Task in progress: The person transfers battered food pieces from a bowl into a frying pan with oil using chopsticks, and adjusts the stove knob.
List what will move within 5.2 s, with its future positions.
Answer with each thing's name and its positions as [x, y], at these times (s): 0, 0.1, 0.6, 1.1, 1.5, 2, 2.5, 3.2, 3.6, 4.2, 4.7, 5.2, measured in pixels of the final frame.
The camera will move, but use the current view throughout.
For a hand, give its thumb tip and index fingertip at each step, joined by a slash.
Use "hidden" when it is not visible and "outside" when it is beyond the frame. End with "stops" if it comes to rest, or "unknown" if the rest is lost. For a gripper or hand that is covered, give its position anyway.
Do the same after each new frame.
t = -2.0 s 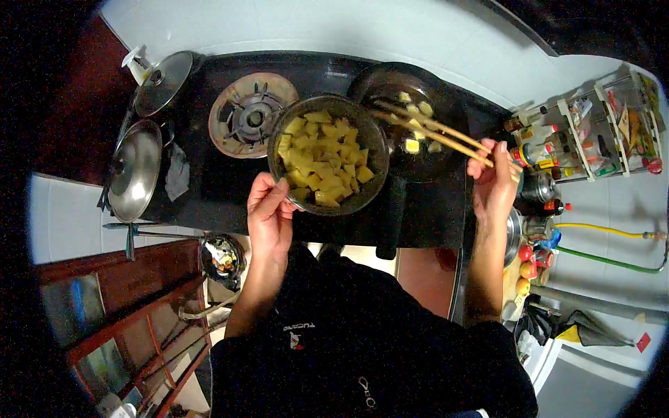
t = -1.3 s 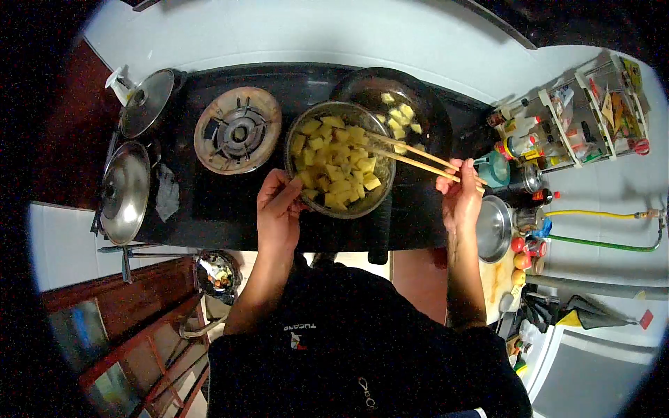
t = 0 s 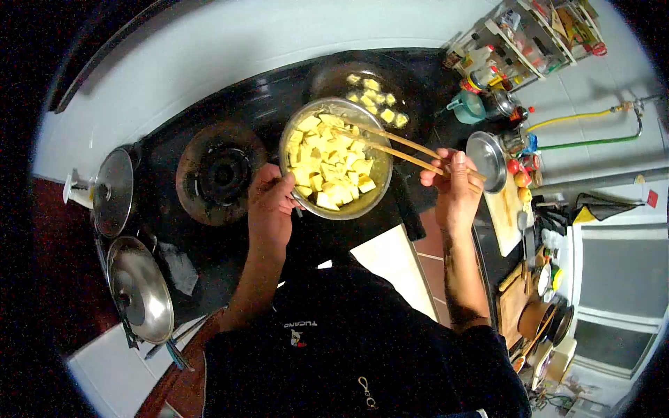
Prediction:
metal bowl of battered pieces: [336, 159] [341, 160] [335, 152] [305, 143] [303, 158] [374, 205] [374, 209] [346, 186] [320, 180] [355, 195] [396, 203] [361, 201]
pair of wooden chopsticks: [413, 152] [415, 151] [441, 149] [477, 179] [439, 171] [467, 252] [460, 246] [435, 213] [452, 158] [465, 174] [465, 210] [427, 187]
yellow battered food piece: hidden hidden [383, 125] [374, 141] [374, 141] hidden hidden hidden hidden hidden hidden hidden
yellow battered food piece: hidden hidden hidden hidden hidden hidden hidden [368, 187] [416, 142] hidden hidden hidden
left hand: [289, 174]/[285, 180] [292, 174]/[290, 180] [288, 167]/[285, 173] [256, 163]/[249, 170] [252, 186]/[247, 190] [323, 235]/[314, 236] [331, 240]/[320, 231] [296, 204]/[291, 206] [273, 206]/[267, 209] [305, 225]/[300, 231] [359, 233]/[354, 241] [322, 234]/[316, 239]
right hand: [461, 153]/[440, 153] [463, 154]/[442, 154] [489, 162]/[474, 161] [527, 216]/[519, 209] [505, 205]/[499, 201] [524, 264]/[504, 261] [511, 253]/[491, 251] [490, 219]/[467, 220] [492, 163]/[478, 166] [533, 183]/[511, 178] [500, 212]/[483, 213] [479, 191]/[462, 192]

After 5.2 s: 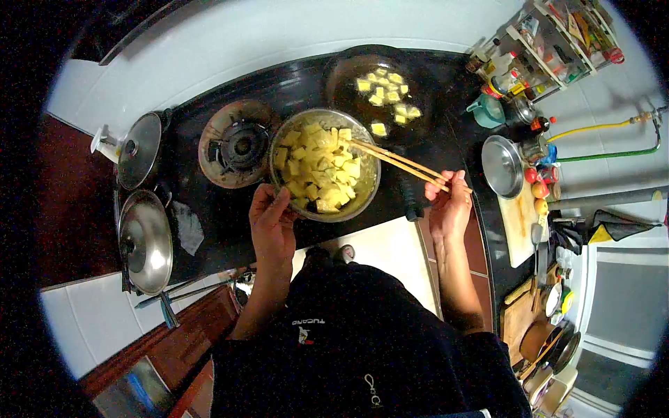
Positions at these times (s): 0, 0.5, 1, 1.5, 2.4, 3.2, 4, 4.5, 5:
metal bowl of battered pieces: [325, 165] [300, 159] [295, 157] [311, 155] [283, 148] [283, 145] [308, 150] [288, 148] [297, 147]
pair of wooden chopsticks: [408, 166] [406, 132] [393, 121] [387, 149] [395, 122] [381, 142] [391, 145] [424, 141] [395, 151]
yellow battered food piece: [345, 135] [366, 117] hidden hidden hidden hidden hidden hidden hidden
yellow battered food piece: hidden hidden hidden [325, 125] [354, 108] hidden hidden hidden hidden
yellow battered food piece: hidden hidden hidden hidden hidden hidden [332, 124] [393, 128] hidden
left hand: [283, 191]/[277, 195] [261, 182]/[256, 194] [256, 178]/[252, 187] [274, 185]/[266, 190] [245, 173]/[242, 180] [247, 172]/[241, 176] [264, 171]/[257, 174] [248, 172]/[242, 177] [253, 170]/[246, 174]
right hand: [465, 174]/[446, 175] [440, 133]/[428, 135] [469, 127]/[446, 128] [448, 153]/[426, 157] [434, 122]/[421, 126] [456, 123]/[429, 133] [450, 151]/[433, 153] [463, 143]/[451, 146] [466, 147]/[446, 151]

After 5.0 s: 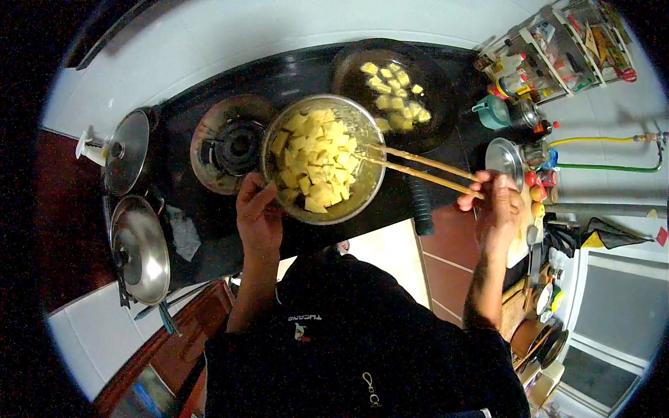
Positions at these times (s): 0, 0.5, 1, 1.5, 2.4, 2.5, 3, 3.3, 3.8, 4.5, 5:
metal bowl of battered pieces: [323, 159] [334, 165] [329, 166] [312, 165] [308, 168] [310, 167] [318, 168] [321, 170] [321, 167] [320, 162] [307, 158]
pair of wooden chopsticks: [431, 171] [416, 171] [417, 169] [429, 125] [423, 113] [423, 143] [405, 169] [402, 165] [399, 161] [395, 159] [429, 126]
yellow battered food piece: hidden hidden hidden hidden hidden hidden hidden hidden hidden [328, 147] [379, 106]
left hand: [271, 184]/[263, 189] [282, 194]/[274, 196] [280, 185]/[270, 195] [264, 189]/[259, 191] [261, 187]/[254, 193] [264, 188]/[256, 193] [271, 191]/[262, 192] [273, 188]/[264, 193] [274, 184]/[267, 186] [279, 178]/[271, 182] [261, 183]/[255, 176]
right hand: [504, 178]/[482, 177] [477, 176]/[456, 175] [483, 170]/[463, 172] [478, 134]/[462, 133] [510, 127]/[483, 123] [503, 144]/[476, 142] [474, 175]/[450, 173] [463, 165]/[442, 166] [463, 163]/[442, 163] [459, 153]/[438, 156] [478, 135]/[460, 134]

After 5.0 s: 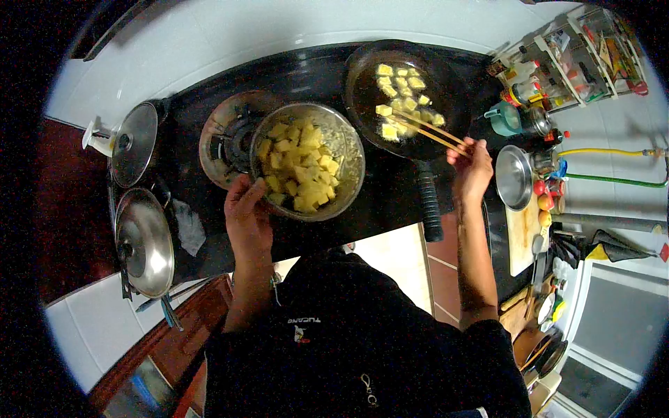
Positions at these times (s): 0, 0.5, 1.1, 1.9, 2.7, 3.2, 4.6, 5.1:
pair of wooden chopsticks: [435, 132] [413, 109] [401, 144] [400, 142] [431, 125] [424, 104] [406, 158] [407, 163]
yellow battered food piece: [384, 110] [369, 109] hidden hidden hidden hidden hidden hidden
left hand: [260, 186]/[254, 178] [251, 183]/[245, 192] [264, 173]/[256, 175] [269, 172]/[260, 176] [263, 178]/[256, 187] [258, 178]/[250, 189] [268, 179]/[260, 184] [275, 185]/[267, 189]
right hand: [485, 142]/[467, 140] [458, 117]/[444, 116] [474, 137]/[446, 141] [464, 133]/[441, 138] [482, 127]/[462, 128] [498, 116]/[474, 113] [482, 162]/[456, 162] [477, 168]/[451, 168]

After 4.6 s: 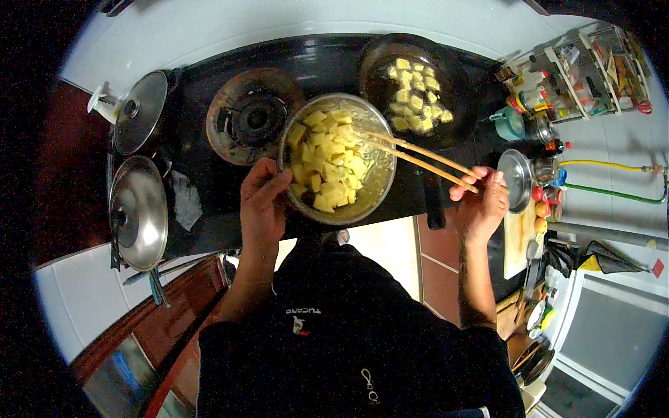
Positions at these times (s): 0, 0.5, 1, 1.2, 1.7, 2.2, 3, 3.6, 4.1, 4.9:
pair of wooden chopsticks: [429, 162] [429, 167] [434, 166] [459, 149] [433, 112] [428, 156] [457, 125] [442, 109] [432, 158] [435, 128]
yellow battered food piece: hidden hidden [368, 136] [396, 111] [395, 104] hidden hidden hidden hidden hidden
left hand: [286, 172]/[277, 176] [294, 179]/[285, 183] [296, 178]/[288, 184] [293, 181]/[286, 188] [284, 182]/[276, 189] [285, 182]/[277, 187] [286, 180]/[280, 184] [277, 183]/[269, 190] [287, 180]/[276, 186] [285, 180]/[276, 191]
right hand: [501, 174]/[477, 171] [497, 180]/[472, 176] [500, 179]/[477, 177] [521, 169]/[501, 165] [470, 120]/[459, 120] [495, 167]/[472, 164] [517, 146]/[496, 141] [509, 123]/[488, 120] [482, 158]/[463, 160] [472, 128]/[458, 129]

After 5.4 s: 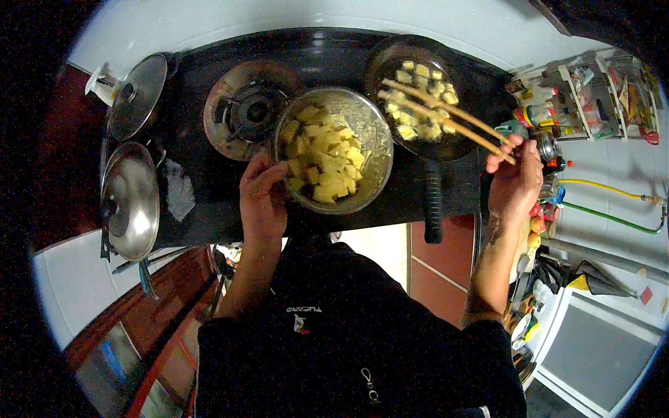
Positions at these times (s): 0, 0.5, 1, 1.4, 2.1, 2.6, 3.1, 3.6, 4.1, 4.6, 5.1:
metal bowl of battered pieces: [333, 150] [339, 143] [341, 147] [340, 146] [333, 143] [330, 141] [322, 137] [320, 140] [347, 155] [350, 164] [345, 159]
pair of wooden chopsticks: [450, 121] [414, 127] [427, 143] [415, 143] [430, 135] [411, 130] [433, 100] [430, 99] [410, 159] [418, 167] [408, 172]
left hand: [283, 163]/[274, 167] [290, 152]/[280, 155] [293, 159]/[285, 158] [291, 160]/[283, 160] [285, 154]/[276, 160] [282, 152]/[273, 157] [275, 148]/[265, 154] [273, 155]/[263, 160] [300, 166]/[291, 170] [304, 169]/[294, 176] [302, 167]/[294, 175]
right hand: [536, 145]/[512, 137] [484, 125]/[460, 131] [485, 145]/[464, 146] [464, 158]/[451, 158] [496, 149]/[474, 146] [469, 135]/[448, 139] [474, 105]/[461, 106] [522, 118]/[497, 115] [488, 172]/[463, 168] [491, 181]/[467, 178] [490, 184]/[463, 181]

